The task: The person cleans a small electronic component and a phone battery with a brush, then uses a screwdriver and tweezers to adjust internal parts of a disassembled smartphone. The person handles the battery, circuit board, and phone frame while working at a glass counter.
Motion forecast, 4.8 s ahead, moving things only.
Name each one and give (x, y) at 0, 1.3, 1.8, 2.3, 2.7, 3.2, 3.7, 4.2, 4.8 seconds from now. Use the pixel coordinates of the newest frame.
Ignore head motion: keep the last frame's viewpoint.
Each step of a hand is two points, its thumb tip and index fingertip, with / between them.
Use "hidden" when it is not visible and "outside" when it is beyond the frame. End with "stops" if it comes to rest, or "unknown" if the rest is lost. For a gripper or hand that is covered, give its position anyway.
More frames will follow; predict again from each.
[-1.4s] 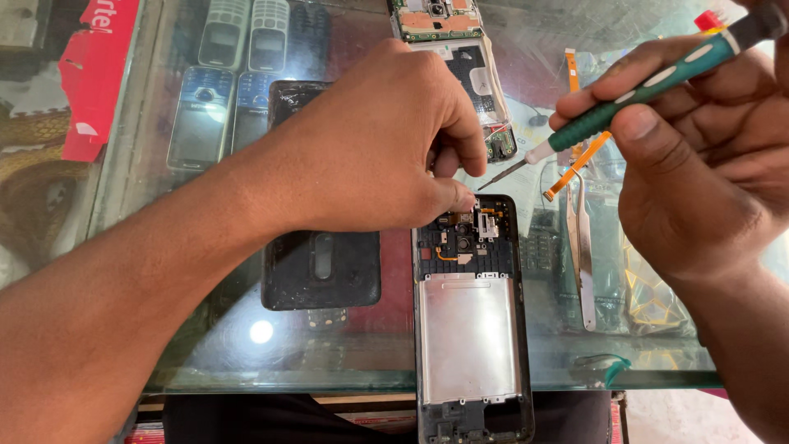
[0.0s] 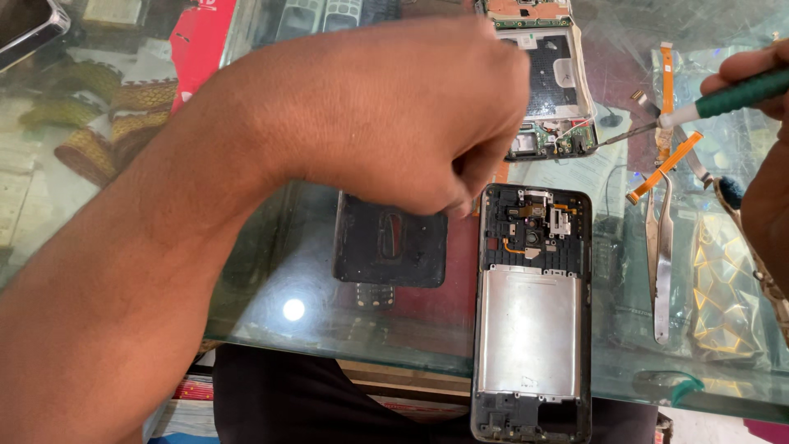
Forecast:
green precision screwdriver: hidden (634, 109) (618, 115) (611, 112) (610, 120) (621, 110) (621, 110) (619, 117) (642, 111)
black phone frame with silver plate: (533, 314) (525, 290) (530, 293) stops
left hand: (438, 188)/(451, 183) (463, 162)/(454, 168) (461, 163)/(464, 172) (466, 163)/(473, 170) (467, 166)/(477, 172) (467, 165)/(472, 175) (467, 167)/(471, 174) (472, 166)/(475, 174) (467, 167)/(466, 180)

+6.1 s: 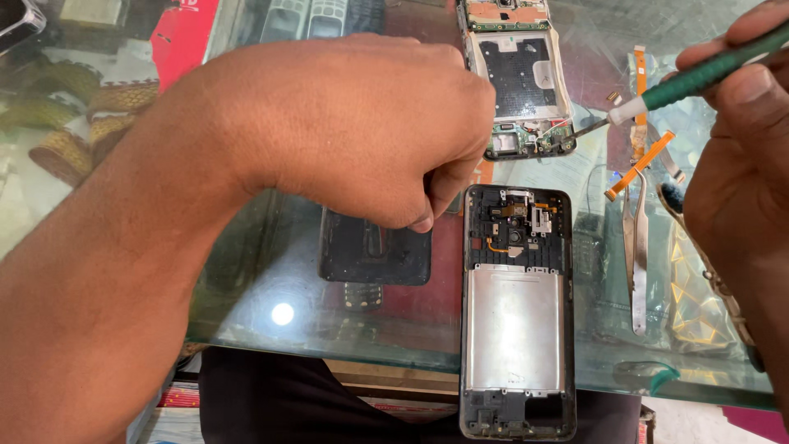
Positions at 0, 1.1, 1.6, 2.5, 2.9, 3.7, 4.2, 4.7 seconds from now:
green precision screwdriver: (690, 83) (650, 105) (641, 101) (625, 102) (628, 102) (626, 101) (656, 78) (629, 102)
left hand: (393, 202)/(407, 207) (482, 182)/(500, 180) (480, 182)/(502, 183) (474, 179)/(506, 177) (477, 178)/(507, 181) (476, 176)/(503, 179) (477, 179)/(505, 181) (475, 179)/(498, 180)
right hand: (750, 84)/(737, 78) (668, 102)/(738, 7) (656, 92)/(720, 5) (648, 83)/(676, 19) (648, 85)/(680, 11) (648, 84)/(673, 28) (699, 49)/(705, 48) (645, 74)/(675, 87)

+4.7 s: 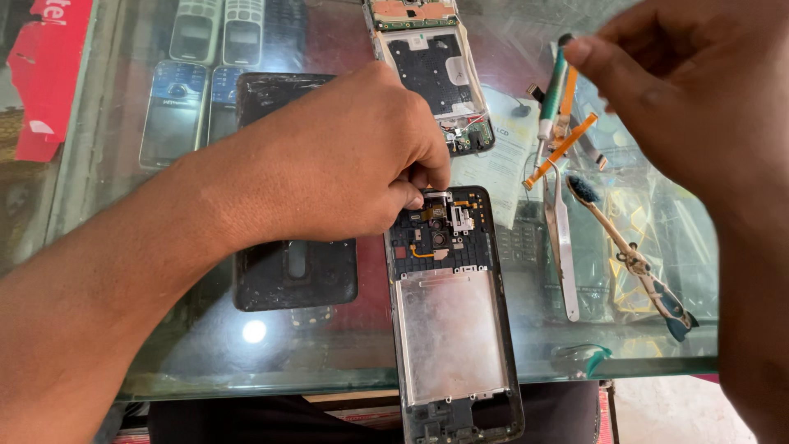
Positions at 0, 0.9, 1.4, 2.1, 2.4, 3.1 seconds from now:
green precision screwdriver: (552, 99) (576, 60) stops
curved metal tweezers: (560, 241) (587, 216) (513, 174) (517, 162) (522, 156) (533, 161)
right hand: (563, 72)/(592, 83) (592, 245)/(617, 223) (547, 173)/(518, 150) (531, 180)/(513, 157) (527, 178)/(509, 152) (524, 185)/(512, 159)

